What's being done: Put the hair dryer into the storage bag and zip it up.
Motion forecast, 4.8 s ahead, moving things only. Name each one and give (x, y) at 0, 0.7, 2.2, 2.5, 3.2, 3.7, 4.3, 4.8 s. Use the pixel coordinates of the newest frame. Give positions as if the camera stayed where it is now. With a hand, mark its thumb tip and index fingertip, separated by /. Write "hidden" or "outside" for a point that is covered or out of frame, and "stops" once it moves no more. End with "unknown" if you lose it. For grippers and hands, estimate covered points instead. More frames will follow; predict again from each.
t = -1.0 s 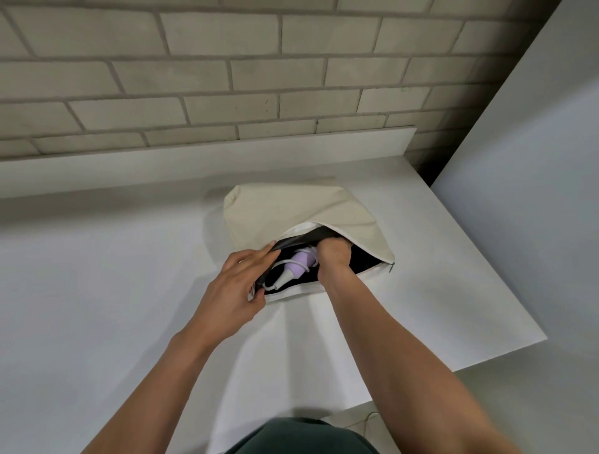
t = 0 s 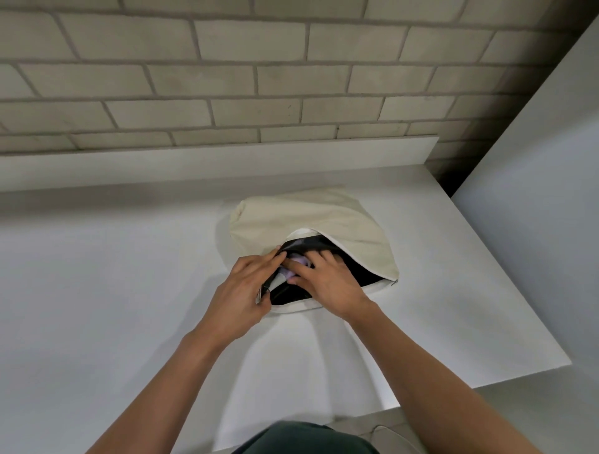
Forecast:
beige zippered storage bag: (314, 239) (311, 239) (307, 242) (312, 252) (309, 260) (314, 263) (314, 252) (318, 252)
purple and white hair dryer: (293, 268) (286, 252) hidden hidden hidden hidden hidden hidden
left hand: (265, 295)/(285, 250) (259, 285)/(267, 236) (220, 272)/(226, 271) (271, 274)/(267, 262) (398, 293)/(395, 298) (366, 299)/(365, 307) (359, 287)/(356, 293) (329, 286)/(326, 293)
right hand: (290, 278)/(284, 256) (277, 283)/(283, 257) (406, 282)/(398, 274) (404, 289)/(396, 280) (404, 293)/(401, 284) (417, 300)/(412, 293) (371, 288)/(366, 280) (390, 292)/(385, 287)

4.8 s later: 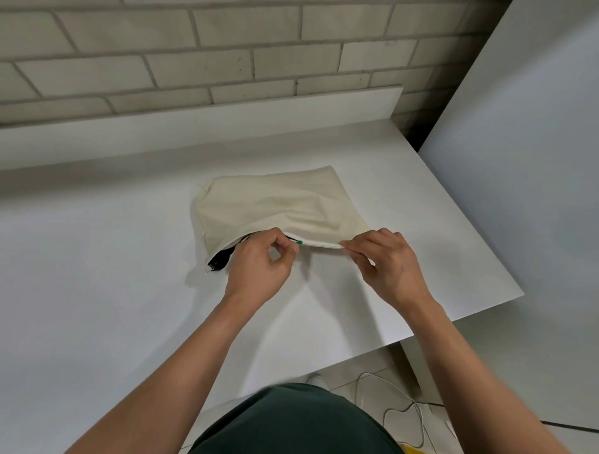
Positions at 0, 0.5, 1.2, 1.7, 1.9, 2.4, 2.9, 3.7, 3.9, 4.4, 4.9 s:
beige zippered storage bag: (279, 213) (284, 212) (279, 216) (277, 221) (278, 222) (272, 231) (274, 239) (282, 242) (284, 235) (281, 232) (324, 188)
left hand: (292, 246)/(290, 254) (285, 250)/(284, 254) (242, 252)/(240, 257) (226, 255)/(223, 259) (210, 255)/(207, 260) (174, 275)/(169, 280) (183, 271)/(179, 281) (248, 286)/(194, 225) (244, 266)/(202, 210) (242, 242)/(229, 224) (285, 190)/(269, 184)
right hand: (354, 247)/(349, 242) (297, 253)/(298, 228) (301, 247)/(293, 243) (242, 248)/(242, 246) (250, 250)/(249, 248) (312, 289)/(289, 270) (362, 280)/(361, 272) (342, 252)/(368, 200) (336, 248)/(354, 199) (338, 252)/(354, 217) (381, 211)/(397, 177)

